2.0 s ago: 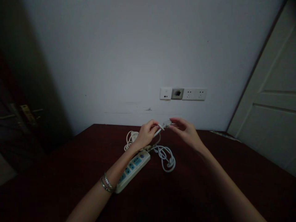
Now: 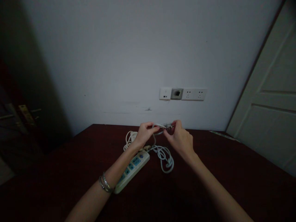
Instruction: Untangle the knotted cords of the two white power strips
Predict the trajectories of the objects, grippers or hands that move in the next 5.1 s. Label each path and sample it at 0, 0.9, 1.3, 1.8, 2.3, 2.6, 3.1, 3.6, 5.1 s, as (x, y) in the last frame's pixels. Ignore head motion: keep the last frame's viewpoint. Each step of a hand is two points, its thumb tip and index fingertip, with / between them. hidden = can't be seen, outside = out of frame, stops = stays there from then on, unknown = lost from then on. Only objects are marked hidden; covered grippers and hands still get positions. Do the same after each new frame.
white power strip with blue sockets and cord: (133, 170) (132, 170) (132, 171) (132, 171) (132, 170) (132, 170) (132, 171) (131, 171) (135, 177)
left hand: (160, 128)/(160, 129) (158, 128)/(160, 127) (160, 129)/(160, 128) (159, 130)/(162, 128) (157, 124)/(159, 121) (156, 123)/(157, 122) (156, 125)/(157, 125) (159, 133)/(161, 131) (163, 155)/(166, 155)
right hand: (166, 130)/(172, 126) (167, 132)/(163, 124) (165, 133)/(158, 127) (165, 131)/(160, 129) (164, 129)/(161, 128) (161, 135)/(158, 133) (170, 123)/(169, 125) (187, 116)/(184, 114) outside

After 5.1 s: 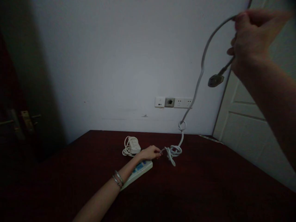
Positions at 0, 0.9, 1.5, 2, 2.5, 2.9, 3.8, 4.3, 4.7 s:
left hand: (160, 156)/(162, 157) (166, 139)/(164, 131) (159, 137)/(160, 131) (154, 134)/(155, 128) (152, 134)/(157, 134) (153, 136)/(158, 133) (158, 140)/(162, 141) (159, 139)/(163, 138) (156, 136)/(160, 137)
right hand: (235, 12)/(242, 12) (209, 70)/(211, 68) (169, 130)/(168, 130) (171, 133)/(169, 136) (173, 130)/(170, 130) (173, 131)/(169, 132) (170, 136)/(167, 139) (164, 138)/(163, 140) (174, 136)/(173, 138)

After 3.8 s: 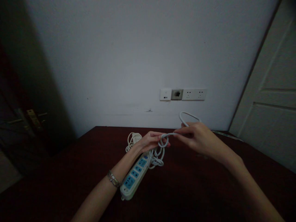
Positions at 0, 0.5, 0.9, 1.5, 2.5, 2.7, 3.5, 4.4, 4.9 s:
left hand: (162, 139)/(167, 141) (164, 138)/(169, 137) (160, 135)/(165, 135) (161, 142)/(167, 140) (168, 136)/(167, 135) (168, 139)/(166, 137) (167, 140)/(165, 140) stops
right hand: (176, 135)/(173, 138) (169, 137)/(168, 139) (181, 134)/(180, 136) (169, 140)/(169, 144) (168, 140)/(164, 140) (172, 141)/(166, 139) (188, 140)/(178, 128) (182, 132)/(176, 123) (172, 136)/(166, 131)

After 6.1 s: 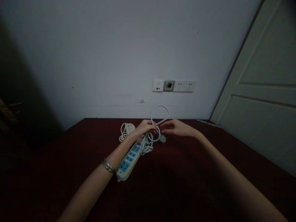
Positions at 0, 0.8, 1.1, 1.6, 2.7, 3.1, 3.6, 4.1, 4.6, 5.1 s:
left hand: (158, 129)/(159, 128) (161, 134)/(160, 130) (162, 136)/(161, 132) (164, 137)/(164, 135) (160, 134)/(166, 129) (157, 135)/(162, 135) (160, 134)/(166, 141) (160, 140)/(164, 141) (156, 135)/(161, 133) (160, 136)/(162, 135)
right hand: (162, 133)/(158, 130) (163, 139)/(160, 137) (173, 135)/(173, 135) (180, 127)/(179, 127) (182, 109)/(180, 110) (183, 109)/(180, 110) (185, 113)/(182, 115) (188, 114)/(185, 115) (191, 106)/(189, 105) (198, 106)/(196, 106)

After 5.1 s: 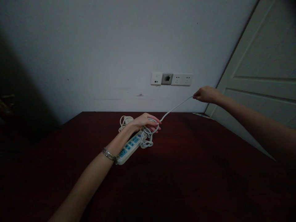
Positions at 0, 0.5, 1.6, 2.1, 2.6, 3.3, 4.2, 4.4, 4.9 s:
left hand: (159, 125)/(160, 125) (157, 122)/(161, 121) (140, 101)/(140, 95) (137, 95)/(137, 92) (151, 118)/(153, 116) (156, 130)/(161, 124) (158, 133)/(164, 125) (158, 128)/(162, 126) (155, 119)/(156, 119)
right hand: (195, 98)/(193, 98) (202, 89)/(202, 89) (167, 114)/(164, 110) (151, 114)/(156, 119) (177, 88)/(179, 97) (212, 89)/(215, 91) (220, 90)/(225, 93) (220, 90)/(226, 94) unknown

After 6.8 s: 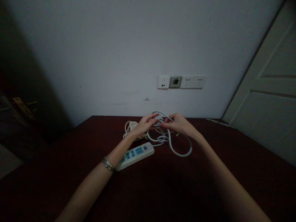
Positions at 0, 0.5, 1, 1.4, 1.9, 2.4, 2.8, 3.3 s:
left hand: (158, 120)/(160, 116) (154, 129)/(157, 128) (168, 139)/(168, 141) (167, 141)/(167, 143) (160, 123)/(162, 115) (158, 125)/(162, 119) (153, 122)/(157, 117) (156, 121)/(159, 117)
right hand: (161, 124)/(166, 127) (167, 119)/(172, 122) (182, 111)/(184, 114) (188, 110)/(190, 113) (171, 119)/(172, 120) (166, 121)/(167, 125) (176, 107)/(174, 111) (162, 119)/(168, 130)

